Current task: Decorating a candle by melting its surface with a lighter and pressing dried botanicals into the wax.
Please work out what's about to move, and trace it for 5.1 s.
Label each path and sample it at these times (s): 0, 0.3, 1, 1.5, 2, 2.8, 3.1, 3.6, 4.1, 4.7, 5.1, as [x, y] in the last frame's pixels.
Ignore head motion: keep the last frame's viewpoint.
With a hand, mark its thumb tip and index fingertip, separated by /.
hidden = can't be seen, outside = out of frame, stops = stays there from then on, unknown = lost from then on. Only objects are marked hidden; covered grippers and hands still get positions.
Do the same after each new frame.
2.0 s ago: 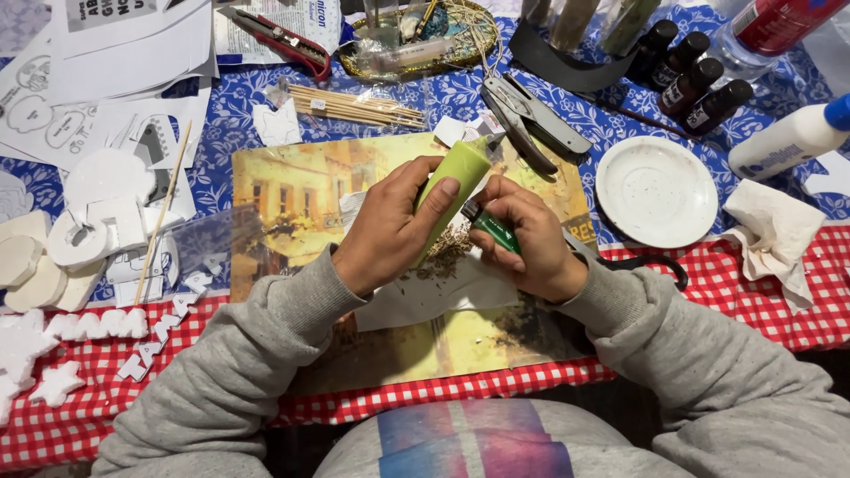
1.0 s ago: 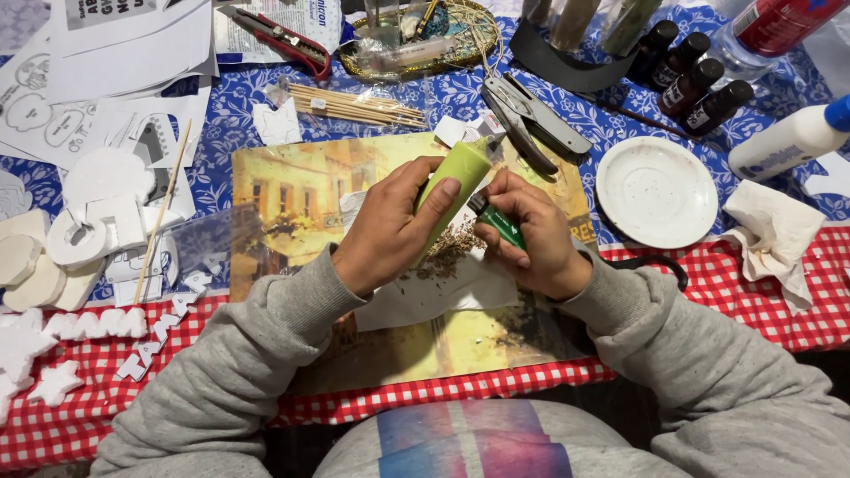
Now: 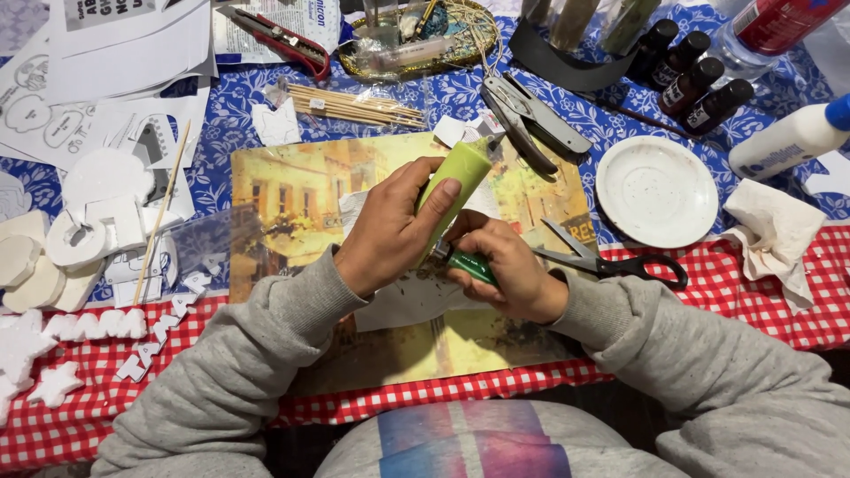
green lighter: [466, 263] [459, 272] [476, 254] [510, 209] [471, 260] [510, 209] [485, 240] [475, 254] [512, 209] [475, 256] [482, 250]
right hand: [466, 243]/[444, 239] [461, 253]/[441, 250] [477, 233]/[451, 223] [512, 184]/[504, 183] [470, 239]/[451, 237] [511, 186]/[505, 182] [486, 220]/[461, 210] [473, 232]/[454, 225] [513, 183]/[506, 181] [475, 234]/[458, 229] [481, 227]/[461, 223]

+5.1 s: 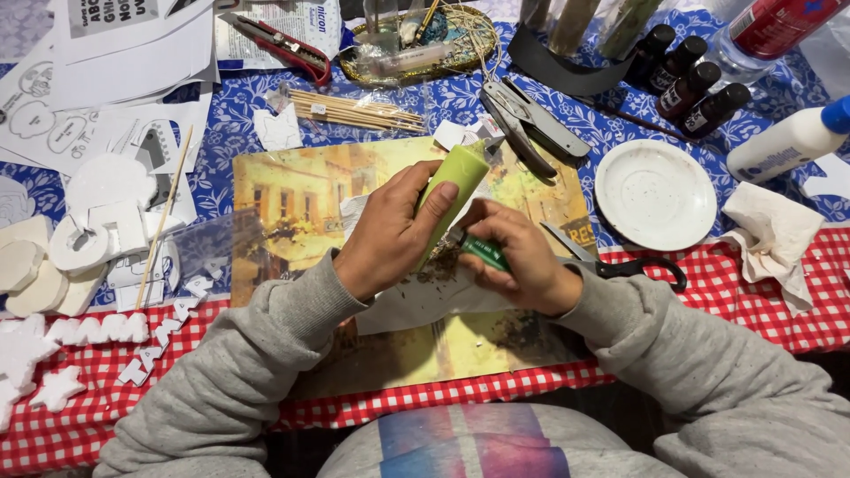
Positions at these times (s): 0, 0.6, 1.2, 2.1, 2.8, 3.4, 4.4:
green lighter: [481, 250] [499, 223] [464, 267] [489, 233] [472, 256] [501, 221] [506, 218]
right hand: [479, 227]/[459, 223] [500, 199]/[496, 199] [463, 250]/[443, 248] [489, 213]/[478, 210] [472, 237]/[454, 233] [501, 197]/[498, 199] [504, 195]/[496, 192]

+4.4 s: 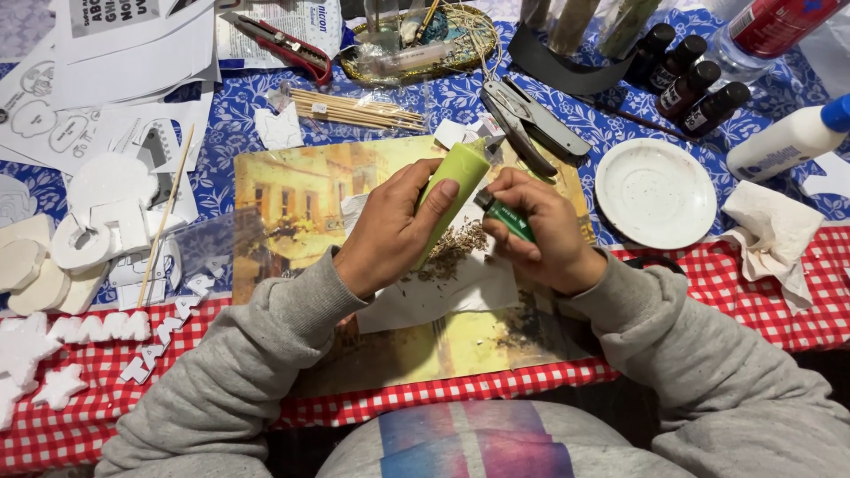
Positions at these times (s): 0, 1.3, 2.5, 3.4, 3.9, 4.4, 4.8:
green lighter: [506, 216] [498, 228] [488, 237] [468, 269] [506, 220] [485, 246] [470, 268]
right hand: [505, 194]/[496, 191] [500, 205]/[494, 205] [488, 216]/[471, 213] [467, 252]/[449, 249] [505, 195]/[500, 198] [485, 223]/[469, 221] [467, 246]/[447, 243]

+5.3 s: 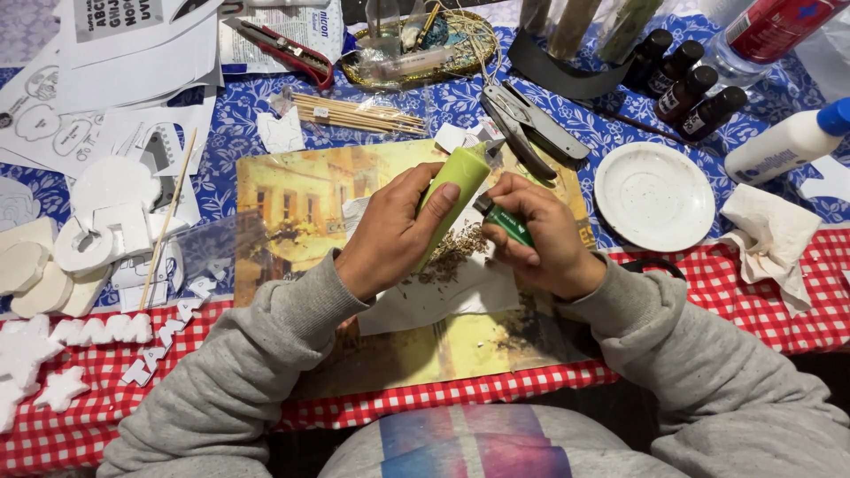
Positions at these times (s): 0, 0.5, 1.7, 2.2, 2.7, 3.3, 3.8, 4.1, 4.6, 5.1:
green lighter: [503, 219] [482, 247] [486, 239] [475, 254] [507, 215] [464, 270] [512, 209] [508, 214] [508, 214] [495, 229]
right hand: [504, 200]/[497, 198] [483, 226]/[468, 225] [487, 220]/[470, 218] [474, 233]/[459, 232] [507, 192]/[501, 192] [464, 254]/[446, 252] [513, 186]/[504, 185] [509, 190]/[501, 191] [509, 192]/[500, 190] [496, 208]/[491, 207]

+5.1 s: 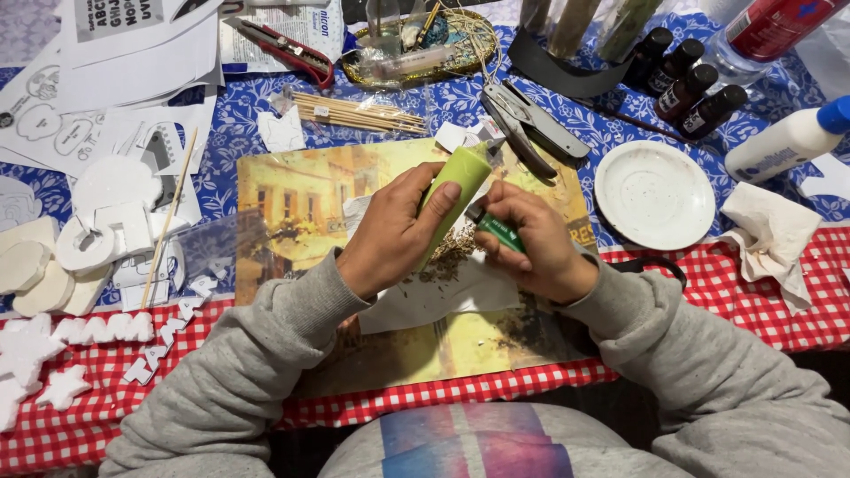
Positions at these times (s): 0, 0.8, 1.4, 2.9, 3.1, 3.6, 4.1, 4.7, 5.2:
light green candle: [448, 202] [447, 202] [445, 201] [425, 239] [425, 241] [426, 233] [426, 234] stops
green lighter: [495, 228] [472, 259] [481, 247] [550, 154] [549, 154] [547, 154] [544, 155] stops
left hand: [453, 187]/[455, 173] [454, 187]/[454, 174] [451, 185]/[454, 171] [449, 268]/[448, 213] [455, 283]/[454, 207] [456, 269]/[455, 195] [455, 280]/[455, 195] [456, 313]/[458, 208] [455, 301]/[457, 207]
right hand: [497, 207]/[491, 206] [472, 239]/[450, 233] [481, 225]/[464, 218] [569, 123]/[541, 111] [568, 124]/[540, 113] [565, 122]/[538, 113] [562, 121]/[537, 116] [558, 122]/[529, 116] [556, 124]/[529, 115]

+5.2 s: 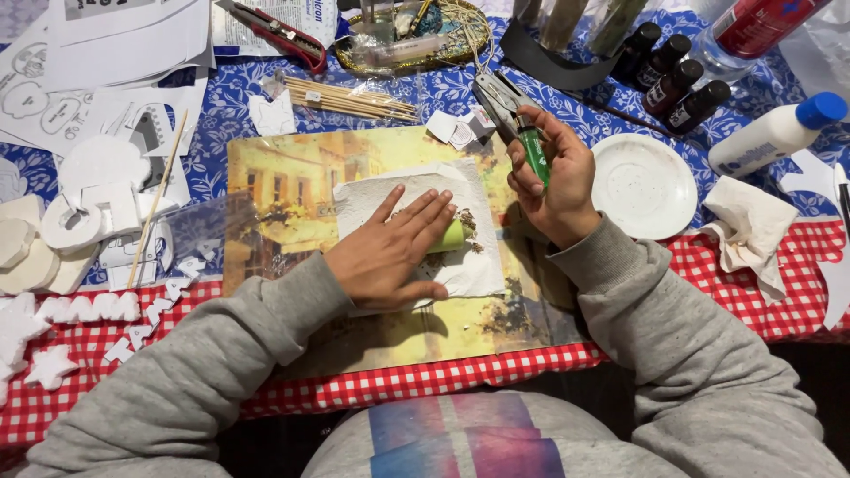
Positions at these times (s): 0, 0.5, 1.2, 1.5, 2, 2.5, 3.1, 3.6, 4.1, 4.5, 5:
light green candle: [416, 238] [411, 235] [405, 221] [404, 221] [409, 230] [414, 244] [403, 232] [402, 215] [403, 218] [404, 216] [410, 220]
green lighter: [531, 153] [528, 151] [524, 156] [518, 162] [518, 169] [508, 176] [497, 191] [475, 230] [477, 230] [476, 236] [480, 227]
left hand: [446, 299]/[448, 205] [419, 262]/[430, 217] [409, 214]/[426, 211] [398, 202]/[421, 201] [398, 208]/[422, 215] [396, 217]/[419, 226] [402, 226]/[420, 203] [410, 224]/[423, 183] [408, 227]/[421, 186] [409, 226]/[423, 188] [412, 232]/[428, 192]
right hand: [548, 122]/[521, 112] [545, 121]/[516, 112] [541, 124]/[509, 118] [533, 133]/[501, 123] [535, 132]/[500, 130] [512, 149]/[487, 142] [498, 164]/[476, 159] [467, 207]/[451, 207] [471, 208]/[454, 204] [474, 214]/[464, 213] [479, 203]/[467, 202]

